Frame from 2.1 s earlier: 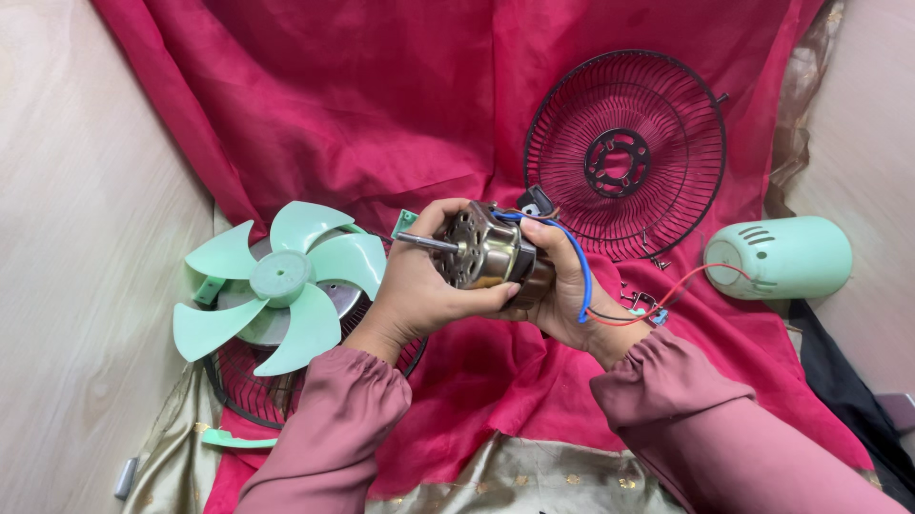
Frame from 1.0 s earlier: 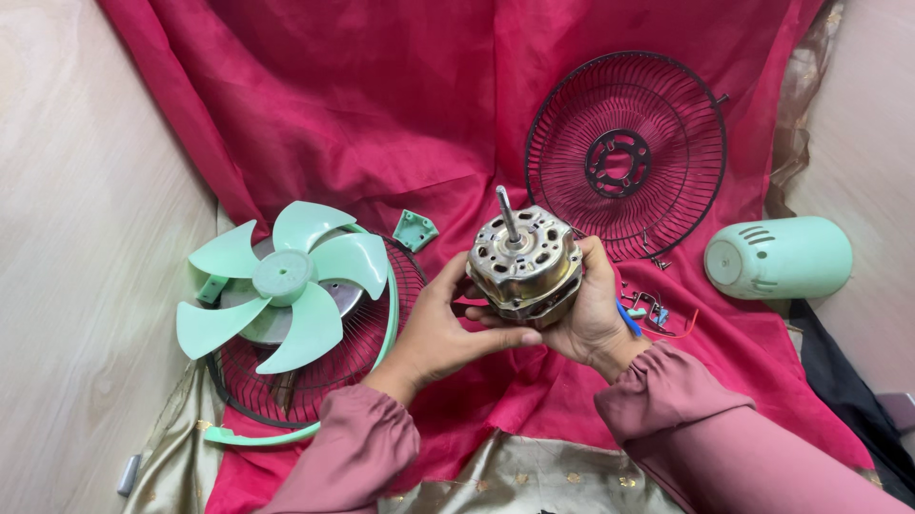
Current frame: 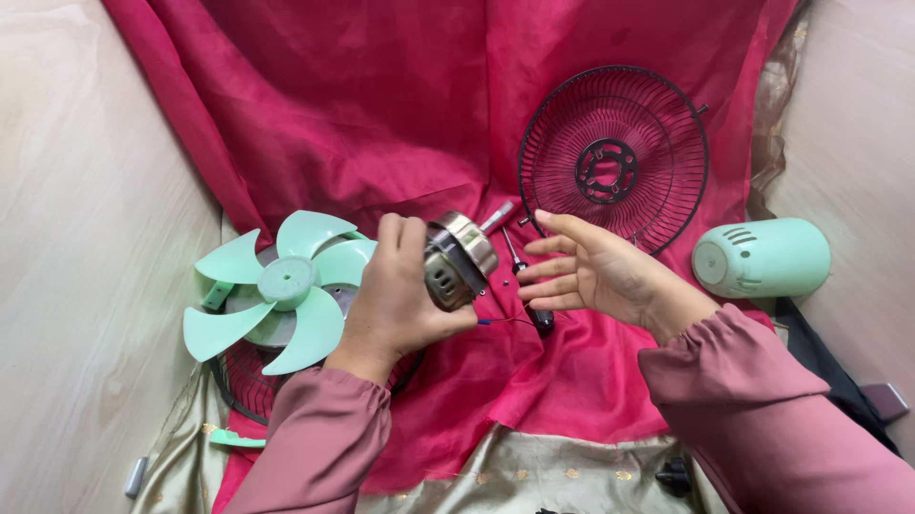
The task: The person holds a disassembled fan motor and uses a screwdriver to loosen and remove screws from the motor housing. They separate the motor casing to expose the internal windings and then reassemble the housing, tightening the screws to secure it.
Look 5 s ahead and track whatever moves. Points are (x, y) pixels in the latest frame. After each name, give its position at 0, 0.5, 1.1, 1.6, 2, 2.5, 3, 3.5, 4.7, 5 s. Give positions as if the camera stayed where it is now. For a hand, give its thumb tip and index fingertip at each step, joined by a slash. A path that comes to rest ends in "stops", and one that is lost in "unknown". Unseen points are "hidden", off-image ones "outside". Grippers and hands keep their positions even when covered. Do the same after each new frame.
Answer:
metal fan motor with shaft and wires: (455, 263) (500, 278) (499, 278) (466, 256) (455, 235) (459, 229) (467, 238) (459, 232) (451, 231) (447, 224)
left hand: (464, 308)/(423, 244) (488, 319)/(506, 229) (474, 233)/(505, 265) (435, 229)/(460, 229) (439, 226)/(423, 217) (454, 222)/(420, 202) (498, 246)/(430, 197) (469, 231)/(419, 198) (469, 229)/(411, 202) (459, 221)/(405, 201)
right hand: (548, 217)/(528, 252) (514, 223)/(492, 241) (506, 246)/(492, 208) (501, 244)/(528, 202) (505, 233)/(500, 223) (514, 223)/(505, 215) (531, 234)/(518, 235) (523, 237)/(512, 231) (493, 245)/(500, 221) (492, 247)/(500, 219)

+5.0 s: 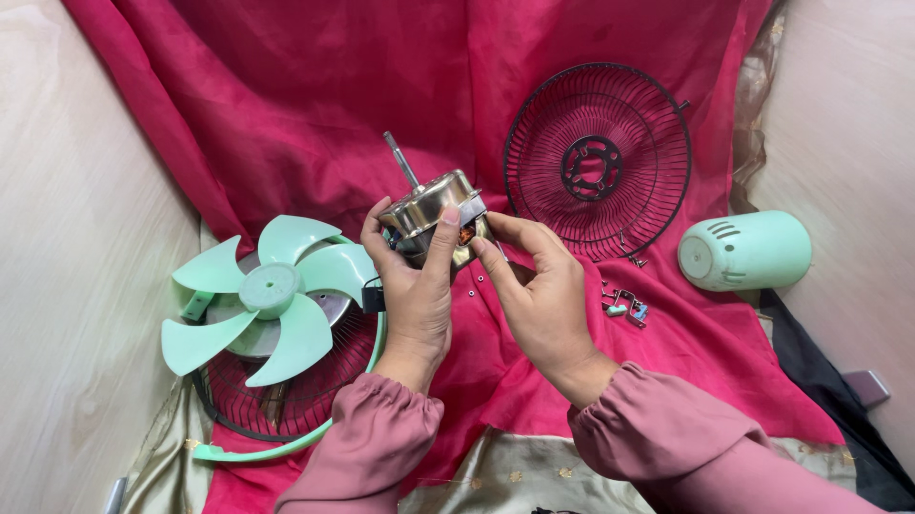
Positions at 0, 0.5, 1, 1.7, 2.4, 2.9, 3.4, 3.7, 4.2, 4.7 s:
metal fan motor with shaft and wires: (435, 223) (430, 228) (432, 230) (435, 227) (447, 238) stops
left hand: (446, 219)/(391, 199) (444, 223)/(389, 204) (423, 224)/(398, 210) (414, 218)/(409, 205) (461, 233)/(411, 216) (451, 228)/(417, 213) stops
right hand: (481, 246)/(488, 216) (464, 250)/(477, 218) (489, 222)/(480, 220) (492, 213)/(484, 210) (502, 224)/(483, 218) (490, 224)/(478, 222) (497, 225)/(483, 227) (494, 220)/(484, 224) (492, 227)/(483, 219) (496, 230)/(489, 223)

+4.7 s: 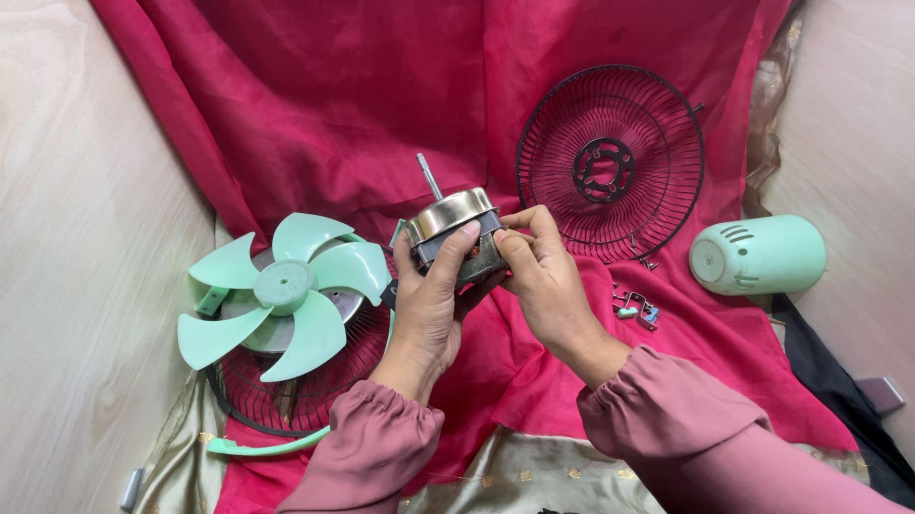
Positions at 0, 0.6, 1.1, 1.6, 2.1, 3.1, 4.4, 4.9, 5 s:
metal fan motor with shaft and wires: (457, 237) (461, 240) (448, 228) (442, 225) (444, 228) (450, 229) (446, 216) stops
left hand: (466, 229)/(436, 215) (474, 234)/(435, 216) (450, 221)/(416, 209) (449, 219)/(402, 212) (451, 224)/(406, 217) (459, 227)/(409, 209) (464, 215)/(399, 201) (455, 216)/(401, 202) (455, 214)/(400, 199)
right hand: (508, 235)/(501, 227) (511, 230)/(509, 232) (495, 242)/(503, 210) (469, 260)/(492, 209) (476, 250)/(490, 211) (505, 225)/(497, 221) (481, 250)/(495, 202) stops

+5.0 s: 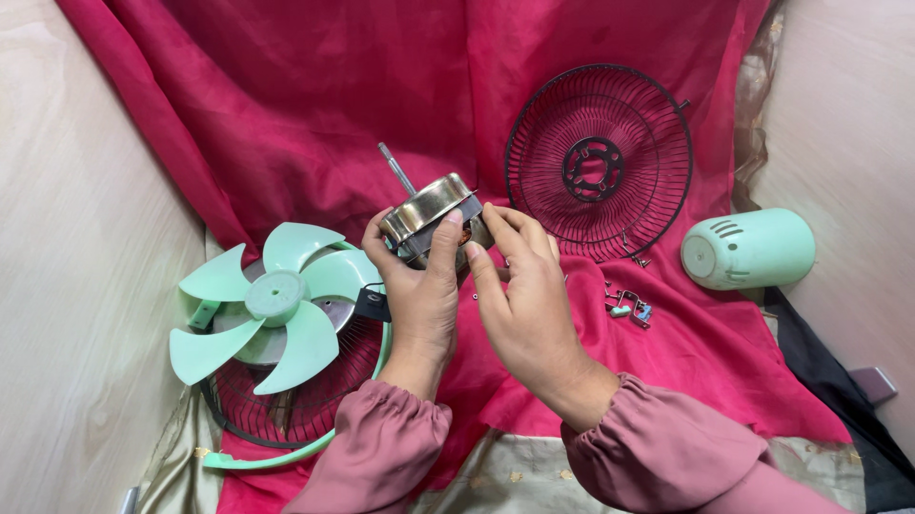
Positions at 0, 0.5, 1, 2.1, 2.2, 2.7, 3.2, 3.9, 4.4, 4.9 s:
metal fan motor with shaft and wires: (435, 223) (436, 221) (436, 219) (432, 221) (433, 218) (440, 219) (430, 219) (430, 232) (432, 242) (427, 264)
left hand: (450, 221)/(394, 207) (450, 221)/(393, 208) (451, 217)/(394, 204) (449, 218)/(393, 203) (452, 217)/(392, 199) (455, 221)/(397, 202) (445, 218)/(391, 206) (441, 230)/(394, 217) (440, 238)/(394, 224) (431, 258)/(397, 258)
right hand: (475, 251)/(487, 208) (462, 261)/(485, 206) (484, 226)/(485, 203) (486, 227)/(487, 206) (479, 241)/(495, 202) (468, 249)/(482, 207) (460, 254)/(476, 204) (481, 224)/(478, 220) (485, 230)/(479, 233) (446, 290)/(467, 253)

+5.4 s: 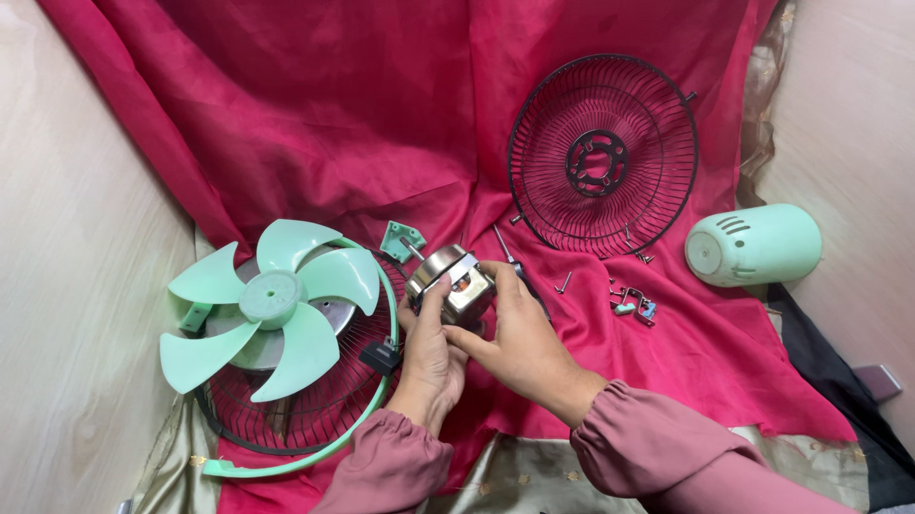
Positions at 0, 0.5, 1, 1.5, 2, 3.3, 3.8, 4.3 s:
metal fan motor with shaft and wires: (450, 286) (460, 302) (509, 243) (502, 260) (481, 303) (488, 298) stops
left hand: (441, 283)/(421, 285) (458, 300)/(426, 296) (433, 215)/(437, 222) (463, 290)/(443, 204) (500, 345)/(464, 255) (505, 334)/(460, 263) stops
right hand: (447, 332)/(484, 266) (451, 332)/(503, 285) (495, 266)/(555, 229) (489, 304)/(531, 229) (493, 349)/(498, 273) (494, 350)/(508, 255) (485, 354)/(501, 266) (482, 358)/(503, 268)

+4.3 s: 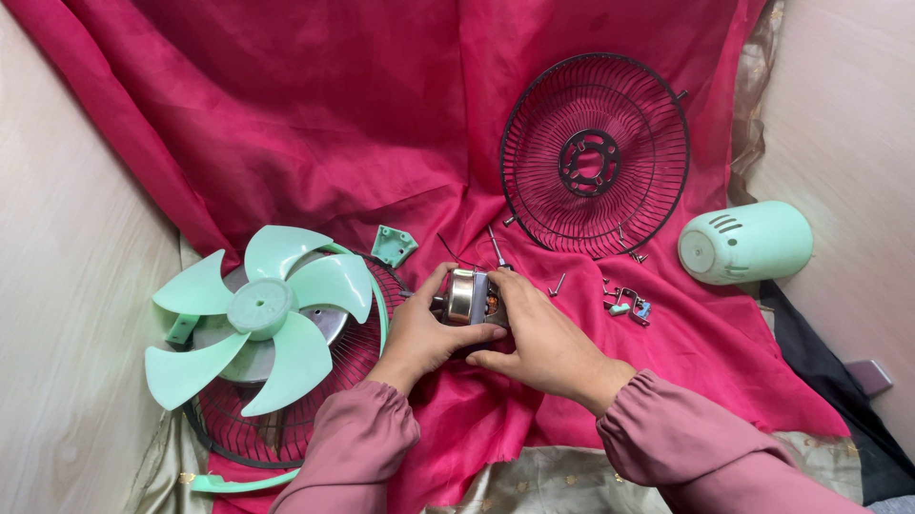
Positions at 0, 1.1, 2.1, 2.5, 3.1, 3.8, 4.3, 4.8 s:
right hand: (473, 362)/(492, 270) (486, 349)/(490, 262) (472, 353)/(486, 264) (478, 353)/(497, 273) (479, 351)/(496, 255) (481, 351)/(501, 269) (482, 353)/(499, 247) (478, 349)/(500, 265)

